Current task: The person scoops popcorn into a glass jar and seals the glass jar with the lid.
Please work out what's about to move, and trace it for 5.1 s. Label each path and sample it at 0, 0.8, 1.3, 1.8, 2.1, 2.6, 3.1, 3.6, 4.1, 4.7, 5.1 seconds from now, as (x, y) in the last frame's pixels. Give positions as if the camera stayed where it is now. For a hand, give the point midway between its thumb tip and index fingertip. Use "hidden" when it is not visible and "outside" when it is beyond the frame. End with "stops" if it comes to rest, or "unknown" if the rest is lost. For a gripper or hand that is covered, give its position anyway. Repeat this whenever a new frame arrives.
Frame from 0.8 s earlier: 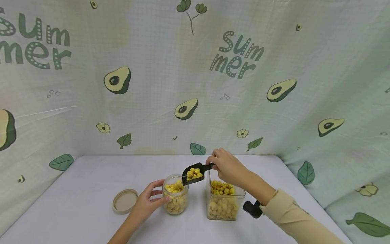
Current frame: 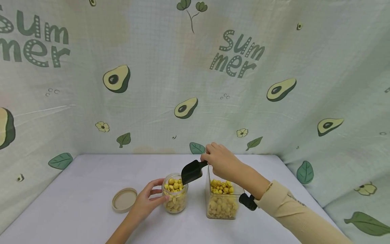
black plastic scoop: (193, 171) (193, 170) (200, 164) (210, 162) (215, 163) (224, 165) (228, 172) (227, 182) stops
left hand: (167, 190) (166, 190) (167, 190) (178, 184) (190, 185) (210, 190) (214, 189) stops
right hand: (207, 165) (209, 164) (219, 160) (229, 160) (235, 161) (245, 164) (247, 167) (240, 174) stops

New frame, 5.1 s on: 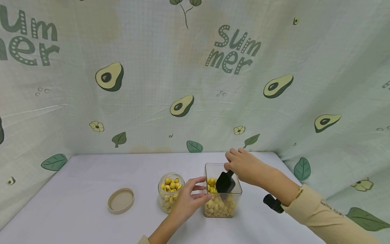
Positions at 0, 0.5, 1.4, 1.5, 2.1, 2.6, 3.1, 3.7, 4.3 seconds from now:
black plastic scoop: (225, 183) (220, 188) (220, 186) (219, 187) (219, 188) (219, 188) (220, 187) (219, 189) (223, 186)
right hand: (237, 172) (234, 180) (237, 183) (237, 183) (233, 186) (234, 184) (235, 181) (233, 185) (238, 183)

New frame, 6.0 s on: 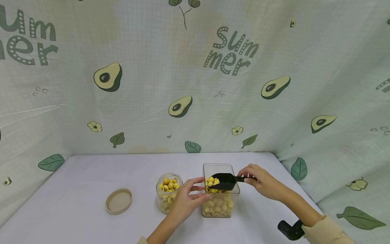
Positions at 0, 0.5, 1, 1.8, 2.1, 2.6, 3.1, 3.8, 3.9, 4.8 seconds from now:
black plastic scoop: (225, 181) (226, 180) (225, 178) (221, 173) (216, 173) (203, 171) (192, 172) (187, 173) (186, 172) (188, 168)
left hand: (209, 189) (209, 189) (208, 189) (190, 181) (171, 179) (160, 186) (162, 191) stops
right hand: (244, 181) (245, 180) (244, 179) (240, 175) (235, 173) (222, 172) (210, 172) (203, 169) (202, 168) (206, 164)

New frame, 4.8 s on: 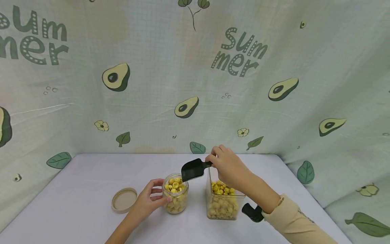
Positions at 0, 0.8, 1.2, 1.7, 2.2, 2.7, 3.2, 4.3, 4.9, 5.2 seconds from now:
black plastic scoop: (194, 169) (204, 165) (213, 164) (226, 171) (229, 180) (228, 185) (223, 186) stops
right hand: (212, 165) (225, 163) (235, 162) (247, 169) (247, 176) (243, 181) (240, 175) (201, 179) (181, 181) (180, 185)

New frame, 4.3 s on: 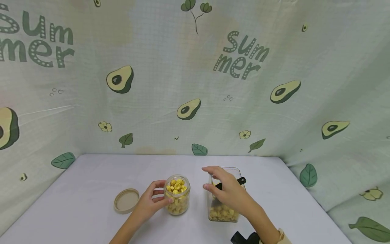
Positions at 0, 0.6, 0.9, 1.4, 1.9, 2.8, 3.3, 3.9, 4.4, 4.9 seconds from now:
round beige jar lid: (127, 201) (127, 201) (127, 201) (127, 201) (127, 201) (127, 201) (126, 201) (127, 201) (127, 200) (138, 194)
left hand: (169, 193) (169, 193) (169, 193) (169, 193) (168, 193) (129, 196) (121, 204) (123, 205) (124, 203) (135, 198)
right hand: (203, 180) (183, 181) (182, 186) (183, 190) stops

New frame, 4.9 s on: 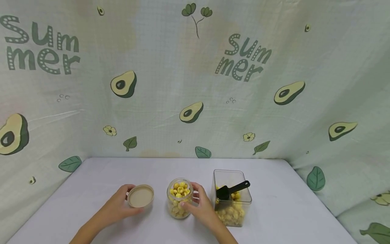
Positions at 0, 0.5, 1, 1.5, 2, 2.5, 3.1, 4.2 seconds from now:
round beige jar lid: (141, 197) (148, 193) (156, 189) (164, 183) (173, 181) (182, 186) stops
left hand: (138, 201) (146, 196) (157, 191) (165, 182) (178, 180) (188, 186) (189, 187) (179, 189)

